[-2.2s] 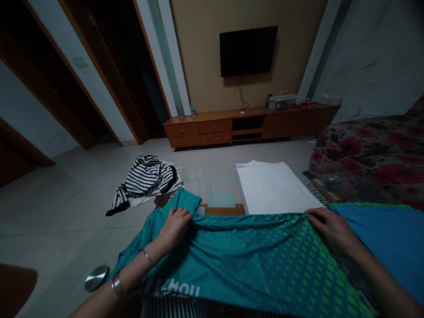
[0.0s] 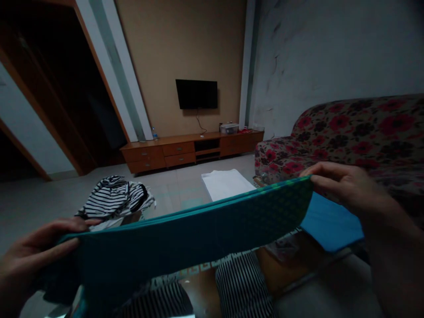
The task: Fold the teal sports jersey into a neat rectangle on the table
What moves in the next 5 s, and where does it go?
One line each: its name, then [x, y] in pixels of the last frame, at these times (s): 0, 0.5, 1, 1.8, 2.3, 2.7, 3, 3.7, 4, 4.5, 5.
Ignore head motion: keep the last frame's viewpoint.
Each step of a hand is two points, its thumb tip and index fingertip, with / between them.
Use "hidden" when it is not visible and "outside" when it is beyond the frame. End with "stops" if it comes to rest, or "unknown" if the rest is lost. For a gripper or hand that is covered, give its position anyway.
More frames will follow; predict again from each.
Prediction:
teal sports jersey: [189, 240] [225, 263] [218, 250] [217, 255] [217, 255] [212, 258] [209, 253] [204, 266] [206, 265] [202, 267] [202, 268]
right hand: [305, 178]/[303, 180] [286, 208]/[289, 213] unknown

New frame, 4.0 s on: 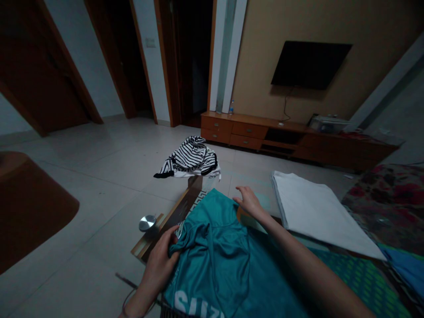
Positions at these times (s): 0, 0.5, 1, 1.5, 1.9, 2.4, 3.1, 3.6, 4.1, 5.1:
teal sports jersey: [265, 278] [263, 279] [259, 277] [266, 282] [263, 277] [260, 263] [257, 264] [250, 257] [251, 256] [247, 257]
left hand: [177, 249]/[179, 228] [171, 244]/[168, 230] [173, 249]/[173, 244] [169, 248]/[165, 250] [169, 246]/[162, 251] [171, 244]/[165, 247] [171, 252]/[166, 253] [175, 251]/[174, 247] [184, 255]/[185, 261] [170, 234]/[168, 232]
right hand: [234, 198]/[236, 190] [206, 226]/[200, 213] [193, 225]/[186, 224] [208, 248]/[209, 241] [221, 220]/[220, 221] [212, 184]/[215, 189] [212, 193]/[211, 190] [217, 185]/[217, 181] [223, 185]/[223, 182] [213, 184]/[211, 183]

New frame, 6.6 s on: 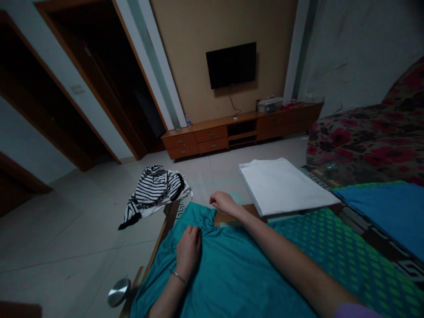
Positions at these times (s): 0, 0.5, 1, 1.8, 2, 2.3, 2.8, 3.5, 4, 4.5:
teal sports jersey: [255, 269] [255, 270] [255, 271] [238, 270] [234, 273] [235, 275] [229, 285] [229, 281] [230, 280] [238, 277]
left hand: [199, 233]/[200, 235] [198, 234]/[200, 234] [201, 234]/[203, 231] [192, 244]/[190, 227] [154, 257]/[157, 252] [143, 310]/[137, 307] outside/[135, 311] outside/[139, 300] [130, 312]/[130, 291] outside/[155, 289]
right hand: [213, 206]/[210, 205] [213, 210]/[210, 209] [208, 208]/[217, 212] [202, 223]/[203, 224] [199, 228]/[202, 226] [197, 232]/[199, 231] [147, 307]/[144, 296] [148, 301]/[153, 302] [134, 304]/[133, 303] [184, 219]/[185, 216]

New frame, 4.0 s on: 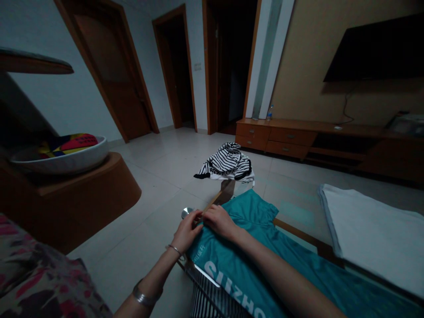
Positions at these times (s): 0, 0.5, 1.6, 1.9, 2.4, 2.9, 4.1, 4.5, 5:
teal sports jersey: [282, 269] [286, 274] [295, 280] [310, 295] [311, 295] [308, 295] [311, 300] [314, 303] [313, 304]
left hand: [200, 225]/[202, 214] [214, 243]/[215, 225] [233, 236]/[232, 215] [225, 223]/[226, 214] [220, 206]/[225, 200] [219, 203]/[221, 205] [229, 244]/[228, 249] [228, 244]/[227, 248] [226, 245]/[224, 250]
right hand: [204, 222]/[203, 221] [248, 194]/[248, 192] [256, 187]/[256, 184] [262, 246]/[258, 241] [280, 229]/[273, 223] [277, 228]/[273, 230] [280, 222]/[278, 225] [271, 240]/[269, 239] [278, 251]/[278, 254]

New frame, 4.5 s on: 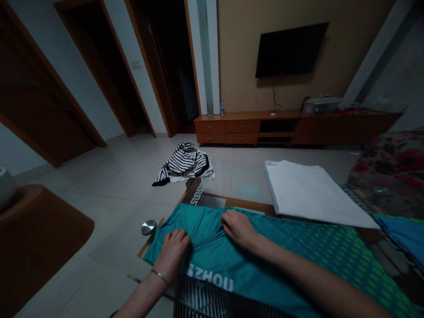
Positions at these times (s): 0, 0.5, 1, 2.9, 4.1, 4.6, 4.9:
teal sports jersey: [265, 261] [265, 261] [261, 256] [261, 256] [294, 244] [293, 249] [312, 267]
left hand: [188, 244]/[189, 248] [187, 246]/[186, 251] [202, 223]/[199, 207] [237, 224]/[248, 216] unknown
right hand: [225, 225]/[224, 224] [231, 231]/[232, 234] [214, 231]/[210, 217] outside outside outside outside

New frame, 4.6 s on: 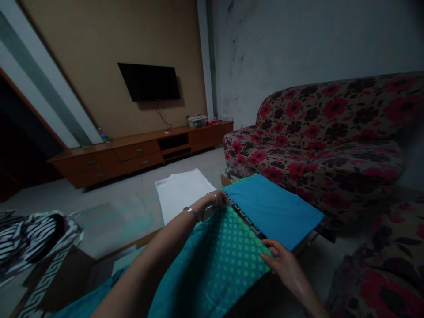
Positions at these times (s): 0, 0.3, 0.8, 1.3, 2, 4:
teal sports jersey: [176, 274] [171, 292] outside outside outside outside
right hand: [261, 252]/[260, 244] [262, 256]/[259, 235] outside unknown

